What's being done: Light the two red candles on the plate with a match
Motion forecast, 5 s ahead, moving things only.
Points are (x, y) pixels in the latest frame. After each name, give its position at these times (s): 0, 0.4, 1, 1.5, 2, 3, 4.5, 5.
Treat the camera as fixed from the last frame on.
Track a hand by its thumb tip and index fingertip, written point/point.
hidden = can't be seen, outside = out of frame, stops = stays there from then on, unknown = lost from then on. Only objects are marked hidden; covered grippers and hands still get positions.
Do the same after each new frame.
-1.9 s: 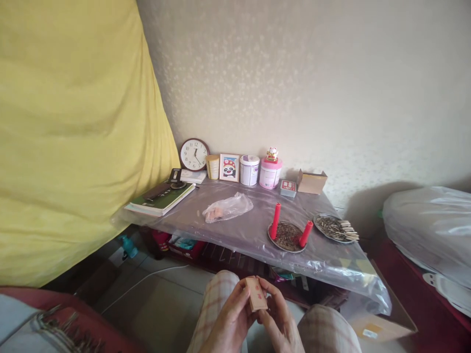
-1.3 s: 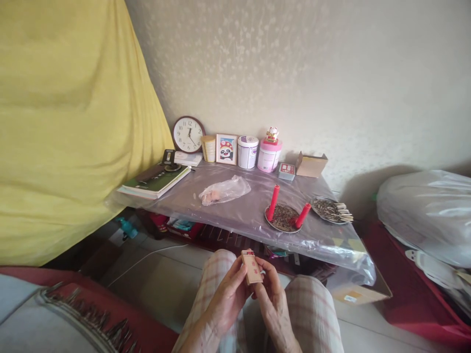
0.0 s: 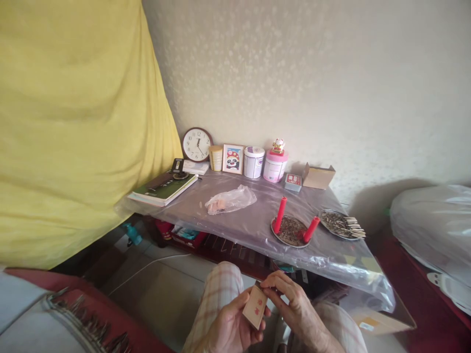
small tan matchbox: (255, 306) (255, 309) (255, 314) (249, 307) (250, 308) (250, 315) (253, 314) (251, 307)
left hand: (249, 290)/(260, 293) (249, 294)/(261, 295) (250, 296)/(261, 304) (243, 296)/(256, 292) (246, 296)/(256, 291) (248, 299)/(259, 310) (249, 300)/(261, 292) (246, 295)/(255, 284)
right hand: (264, 286)/(258, 292) (265, 286)/(261, 293) (266, 295)/(258, 302) (270, 287)/(264, 292) (265, 287)/(259, 295) (266, 298)/(259, 313) (280, 300)/(272, 306) (287, 287)/(283, 293)

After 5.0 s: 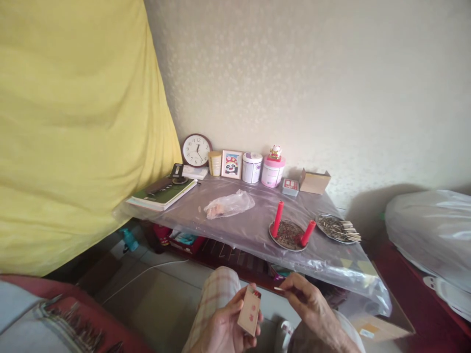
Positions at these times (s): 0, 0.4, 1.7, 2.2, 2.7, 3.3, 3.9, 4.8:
small tan matchbox: (249, 310) (253, 302) (258, 272) (261, 274) (262, 276) (263, 282) (266, 277) (264, 276)
wooden matchstick: (279, 289) (287, 284) hidden hidden hidden (277, 284) (287, 274) (274, 282)
left hand: (244, 298)/(253, 287) (245, 295)/(251, 275) (251, 264)/(251, 259) (252, 265)/(252, 262) (260, 282)/(253, 265) (263, 286)/(260, 275) (264, 280)/(263, 272) (261, 281)/(262, 272)

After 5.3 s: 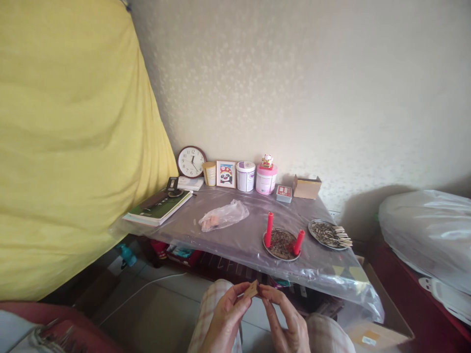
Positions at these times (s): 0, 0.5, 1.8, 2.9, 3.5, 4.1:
small tan matchbox: (251, 290) (252, 290) (255, 283) (250, 282) (240, 294) (240, 301)
wooden matchstick: (260, 295) (261, 295) (277, 280) (286, 267) (297, 251) (295, 247)
left hand: (249, 296)/(251, 286) (247, 294)/(250, 285) (252, 283)/(252, 280) (245, 283)/(245, 281) (231, 292)/(236, 287) (229, 299)/(236, 294)
right hand: (267, 309)/(261, 294) (267, 301)/(263, 292) (287, 292)/(282, 291) (292, 271)/(291, 274) (306, 253)/(304, 259) (305, 249)/(304, 253)

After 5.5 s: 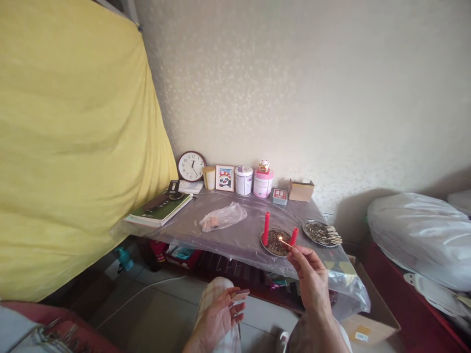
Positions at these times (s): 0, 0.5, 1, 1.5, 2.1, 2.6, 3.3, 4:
wooden matchstick: (286, 243) (285, 240) (278, 226) (274, 216) (272, 213) (272, 213) (273, 212) (301, 224)
right hand: (294, 249)/(296, 251) (292, 245)/(294, 248) (283, 228)/(285, 232) (279, 216)/(280, 222) (276, 214)/(276, 218) (275, 214)/(275, 218) (278, 215)/(277, 219) (306, 226)/(306, 229)

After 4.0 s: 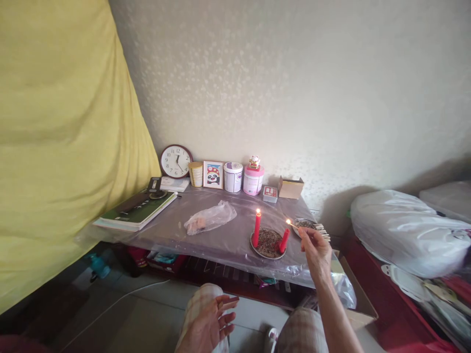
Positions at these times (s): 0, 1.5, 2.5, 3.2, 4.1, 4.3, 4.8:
wooden matchstick: (294, 226) (295, 231) (380, 226) (332, 234) (325, 228) (327, 226) hidden
right hand: (299, 228)/(299, 231) (301, 234)/(300, 236) (365, 229)/(359, 236) (336, 231)/(337, 237) (330, 221)/(330, 227) (337, 223)/(333, 229) (252, 281)/(246, 297)

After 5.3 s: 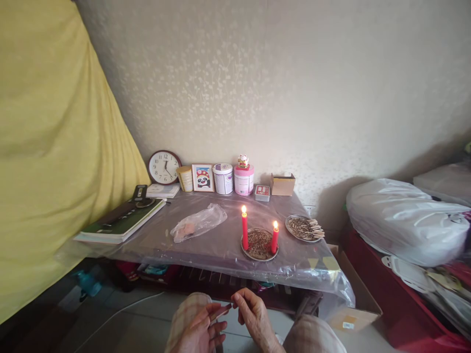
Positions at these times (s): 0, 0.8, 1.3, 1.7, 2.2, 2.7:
left hand: (210, 314)/(218, 306) (211, 317)/(218, 308) (213, 318)/(219, 308) (218, 315)/(222, 308) (217, 316)/(221, 308) (219, 319)/(222, 308)
right hand: (235, 292)/(234, 307) (231, 296)/(230, 307) (225, 306)/(225, 305) (220, 316)/(224, 302) stops

